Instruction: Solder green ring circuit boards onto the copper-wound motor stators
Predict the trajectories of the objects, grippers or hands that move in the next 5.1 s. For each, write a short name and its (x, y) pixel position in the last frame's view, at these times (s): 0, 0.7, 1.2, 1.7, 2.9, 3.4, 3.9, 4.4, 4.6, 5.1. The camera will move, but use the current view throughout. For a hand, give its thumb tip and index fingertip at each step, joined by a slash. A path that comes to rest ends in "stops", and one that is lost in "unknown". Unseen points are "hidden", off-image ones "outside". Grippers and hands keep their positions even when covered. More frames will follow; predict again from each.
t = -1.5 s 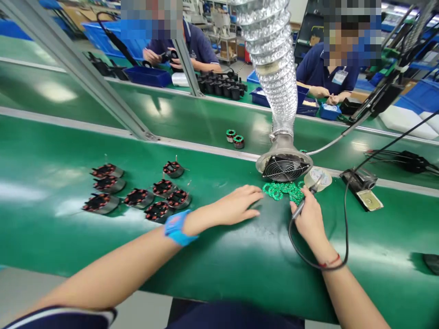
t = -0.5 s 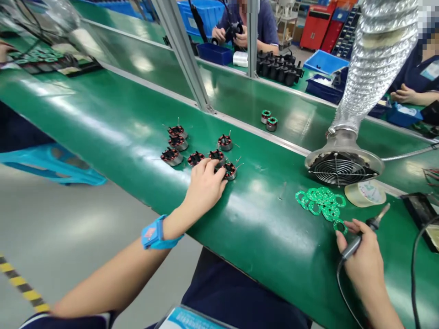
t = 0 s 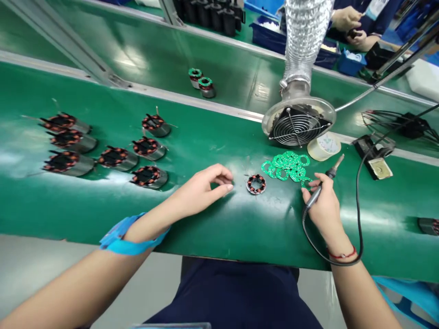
soldering iron: (320, 189) (296, 196) (311, 205) (322, 227) (301, 208) (293, 202) (308, 201) (288, 194) (288, 200) (295, 201)
copper-wound motor stator: (256, 185) (259, 183) (261, 189) (269, 191) (264, 193) (264, 194) (272, 193) (271, 187) stops
green ring circuit board: (306, 183) (288, 193) (282, 192) (282, 192) (285, 195) (288, 195) (291, 195) (276, 185) (274, 187) (273, 191)
left hand: (233, 188)/(235, 182) (265, 199)/(267, 176) (265, 201)/(270, 183) (268, 197)/(277, 184) (273, 205)/(268, 186) (269, 207)/(274, 191) (266, 199)/(262, 207) (267, 192)/(275, 180) (268, 193)/(277, 182) (270, 196)/(282, 190)
right hand: (303, 189)/(312, 175) (290, 200)/(284, 183) (295, 192)/(299, 176) (302, 215)/(304, 212) (284, 201)/(289, 187) (272, 205)/(283, 181) (285, 201)/(300, 178) (269, 190)/(276, 172) (275, 197)/(279, 178) (280, 197)/(288, 181)

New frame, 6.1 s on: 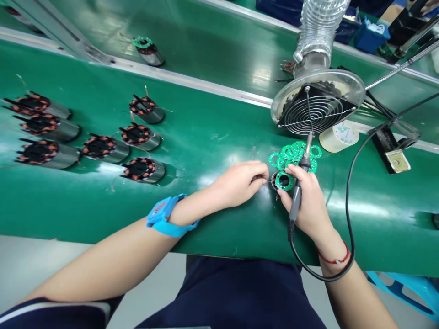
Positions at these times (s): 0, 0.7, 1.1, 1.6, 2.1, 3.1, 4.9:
soldering iron: (299, 187) (314, 207) (327, 224) (289, 197) (298, 194) (326, 220) (327, 218)
copper-wound motor stator: (280, 182) (275, 187) stops
green ring circuit board: (285, 181) (278, 185) stops
right hand: (279, 190)/(283, 166) (295, 201)/(300, 180) (304, 215)/(299, 199) (278, 198)/(271, 173) (278, 194)/(287, 168) (307, 214)/(297, 199) (302, 209)/(301, 190)

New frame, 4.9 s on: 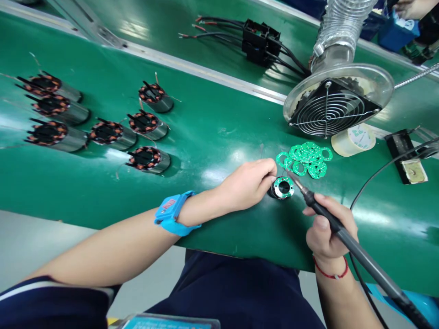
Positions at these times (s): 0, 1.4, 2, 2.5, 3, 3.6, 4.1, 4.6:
soldering iron: (338, 228) (333, 205) (302, 202) (310, 205) (304, 207) (312, 203) (314, 205) (309, 203)
copper-wound motor stator: (281, 188) (286, 192) (283, 188) (284, 192) (283, 190) (286, 185) (291, 187) (290, 186)
green ring circuit board: (284, 187) (289, 193) (283, 189) (288, 191) (286, 190) (294, 186) stops
left hand: (270, 177)/(272, 183) (284, 197)/(295, 184) (272, 198)/(289, 173) (274, 183)/(276, 186) (276, 180)/(278, 184) (274, 188)/(291, 176) (281, 187)/(280, 188) (280, 181)/(279, 185)
right hand: (310, 215)/(311, 195) (307, 189)/(320, 173) (278, 198)/(296, 176) (286, 200)/(297, 179) (284, 199)/(293, 180) (290, 194)/(305, 177) (291, 195)/(308, 178) (288, 195)/(305, 178)

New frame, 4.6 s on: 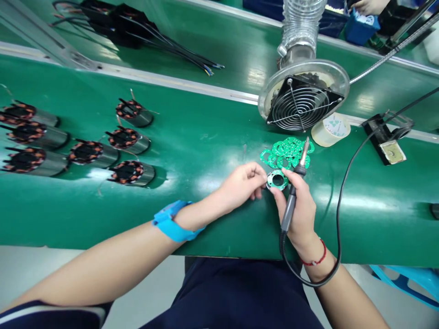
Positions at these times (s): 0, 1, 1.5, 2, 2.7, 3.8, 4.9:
soldering iron: (293, 194) (313, 192) (320, 192) (309, 174) (317, 210) (330, 220) (318, 199)
copper-wound motor stator: (276, 181) (264, 175) (237, 120) stops
copper-wound motor stator: (132, 174) (132, 174) (126, 170) (241, 185) (263, 184) (264, 186) (266, 188)
green ring circuit board: (277, 180) (266, 174) (237, 114) stops
left hand: (265, 177)/(265, 181) (267, 182)/(269, 164) (148, 171)/(142, 168) (231, 202)/(235, 177) (260, 193)/(274, 177) (266, 194)/(277, 178) (270, 201)/(275, 182)
right hand: (274, 189)/(285, 170) (296, 183)/(304, 167) (303, 180)/(310, 169) (295, 173)/(301, 156) (299, 197)/(299, 180) (306, 208)/(304, 203) (293, 183)/(302, 167)

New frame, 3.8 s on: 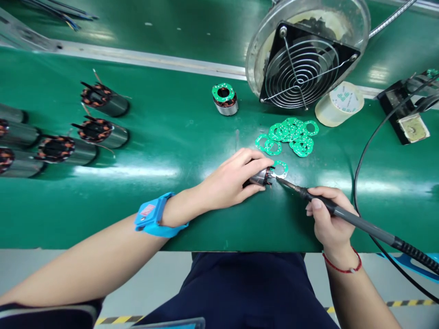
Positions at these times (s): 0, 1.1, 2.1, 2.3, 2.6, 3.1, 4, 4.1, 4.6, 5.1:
soldering iron: (338, 211) (323, 189) (312, 188) (296, 178) (285, 174) (301, 185) (293, 177) (293, 178) (283, 196) (290, 200)
copper-wound motor stator: (261, 176) (262, 179) (269, 181) (267, 175) (268, 169) (274, 173) (268, 171) (267, 171) (254, 177) (255, 175)
green ring circuit board: (279, 170) (286, 169) (295, 182) (285, 170) (277, 165) (278, 173) (272, 168) (272, 168) (262, 175) (261, 173)
left hand: (264, 185)/(275, 167) (268, 192)/(274, 171) (251, 183)/(259, 185) (254, 177)/(270, 172) (266, 176)/(273, 162) (281, 182)/(286, 167) (253, 175)/(255, 175) (249, 168)/(253, 174) (260, 169)/(257, 172) (254, 165)/(252, 170)
right hand: (309, 199)/(307, 193) (294, 172)/(305, 153) (284, 188)/(297, 157) (279, 175)/(278, 147) (268, 170)/(268, 147) (286, 181)/(287, 158) (278, 180)/(272, 154) (269, 180)/(271, 156) (266, 190)/(255, 169) (275, 190)/(270, 166)

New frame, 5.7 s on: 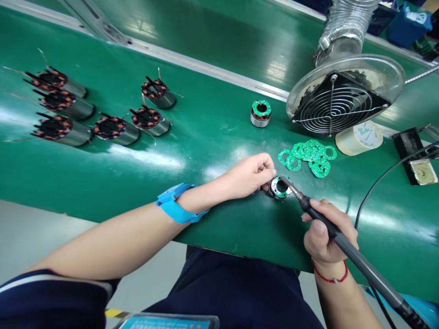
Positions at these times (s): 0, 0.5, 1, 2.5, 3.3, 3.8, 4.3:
soldering iron: (334, 233) (300, 197) (300, 205) (316, 199) (308, 213) (349, 236) (368, 233)
copper-wound motor stator: (278, 188) (281, 187) (284, 189) (291, 186) (290, 189) stops
green ring circuit board: (281, 186) (284, 186) (286, 189) (300, 184) (293, 187) stops
left hand: (275, 173)/(272, 176) (275, 176)/(275, 173) (285, 182)/(281, 186) (276, 192)/(280, 181) (283, 184)/(283, 188) (277, 178)/(276, 186) (277, 177)/(276, 186)
right hand: (310, 221)/(313, 201) (281, 197)/(287, 171) (283, 200)/(285, 177) (288, 193)/(308, 171) (293, 201)/(290, 186) (328, 222)/(325, 203) (351, 217)/(358, 205)

